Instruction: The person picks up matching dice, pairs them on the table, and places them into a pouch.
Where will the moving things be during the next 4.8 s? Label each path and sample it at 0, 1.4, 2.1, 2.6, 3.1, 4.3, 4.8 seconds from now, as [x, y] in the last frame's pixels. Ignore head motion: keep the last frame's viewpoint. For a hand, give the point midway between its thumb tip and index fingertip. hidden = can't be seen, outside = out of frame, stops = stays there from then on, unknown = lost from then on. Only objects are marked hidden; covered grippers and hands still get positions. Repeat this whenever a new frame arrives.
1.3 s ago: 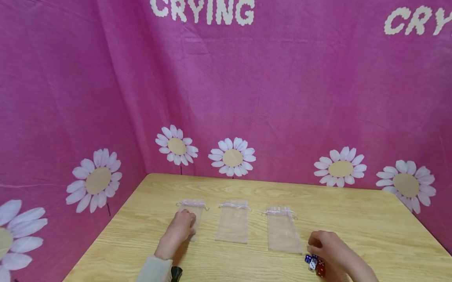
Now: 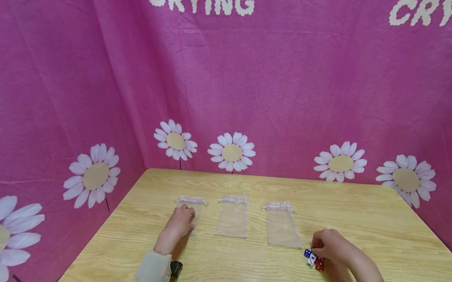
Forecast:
blue die: [313, 251] [311, 241] [309, 238] [293, 240] [273, 239] [238, 254] [235, 270]
right hand: [311, 245] [309, 239] [309, 234] [294, 235] [275, 234] [240, 250] [234, 267]

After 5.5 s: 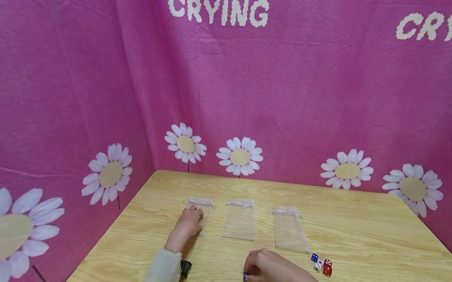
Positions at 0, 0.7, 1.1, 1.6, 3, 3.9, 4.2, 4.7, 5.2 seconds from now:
blue die: [314, 258] [314, 258] hidden hidden [317, 257] [319, 246] [322, 245] [324, 248] [303, 249]
right hand: [246, 272] [255, 257] [273, 252] [304, 245] [312, 254] [315, 244] [318, 241] [321, 243] [301, 243]

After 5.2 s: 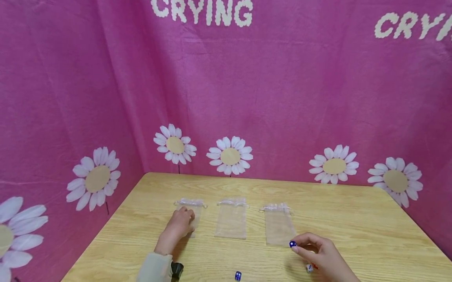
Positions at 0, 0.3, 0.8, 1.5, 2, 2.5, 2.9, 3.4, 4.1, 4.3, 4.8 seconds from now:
blue die: [292, 244] [279, 245] [259, 252] [250, 272] stops
sheer drawstring pouch: [192, 216] [192, 216] [192, 216] [192, 216] [193, 218] [194, 218] [196, 214] [203, 206] [224, 206] [231, 209] [240, 216]
left hand: [198, 220] [198, 219] [198, 220] [197, 220] [195, 221] [197, 220] [198, 212] [205, 203] [226, 207] [231, 210] [239, 216]
right hand: [291, 238] [278, 240] [258, 249] [248, 270] [248, 271] [249, 262] [252, 251] [255, 243] [257, 232] [257, 229] [253, 219]

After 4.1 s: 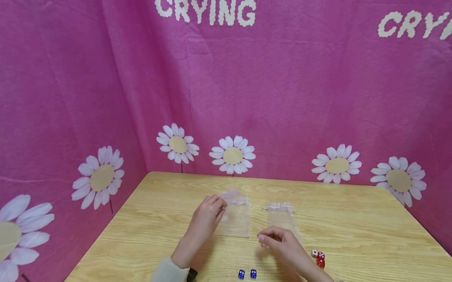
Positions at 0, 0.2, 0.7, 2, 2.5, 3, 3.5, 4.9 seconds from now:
sheer drawstring pouch: [227, 205] [234, 208] [243, 215] [253, 223] [248, 224] [248, 242] [251, 250] [255, 255]
left hand: [229, 206] [234, 208] [242, 214] [254, 230] [237, 203] [242, 224] [243, 231] [248, 238]
right hand: [260, 231] [260, 228] [256, 218] [256, 216] [256, 221] [258, 235] [264, 240] [283, 239]

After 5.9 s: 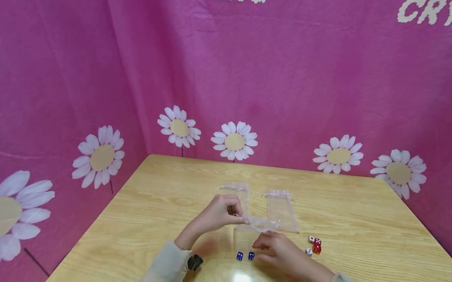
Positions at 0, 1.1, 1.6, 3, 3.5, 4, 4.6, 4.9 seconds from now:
blue die: [251, 255] [264, 245] [282, 238] [269, 226] [256, 226] [257, 229] [255, 227] [253, 229]
right hand: [256, 248] [263, 241] [281, 235] [269, 224] [269, 226] [277, 226] [259, 250] [245, 253]

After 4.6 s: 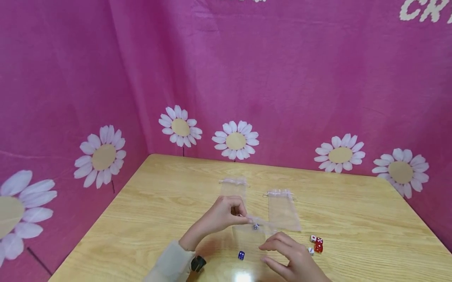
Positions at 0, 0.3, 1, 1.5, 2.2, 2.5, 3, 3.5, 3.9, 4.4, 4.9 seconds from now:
blue die: [242, 255] [242, 255] [241, 255] [245, 259] [284, 233] [279, 232] [273, 230] [255, 240] [257, 243] stops
blue die: [256, 226] [255, 229] [254, 229] [257, 233] [259, 237] [259, 237] [260, 238] [259, 237] [262, 242] stops
right hand: [261, 249] [247, 253] [243, 252] [246, 256] [281, 231] [277, 228] [272, 227] [280, 225] [285, 228] [278, 233] [277, 227]

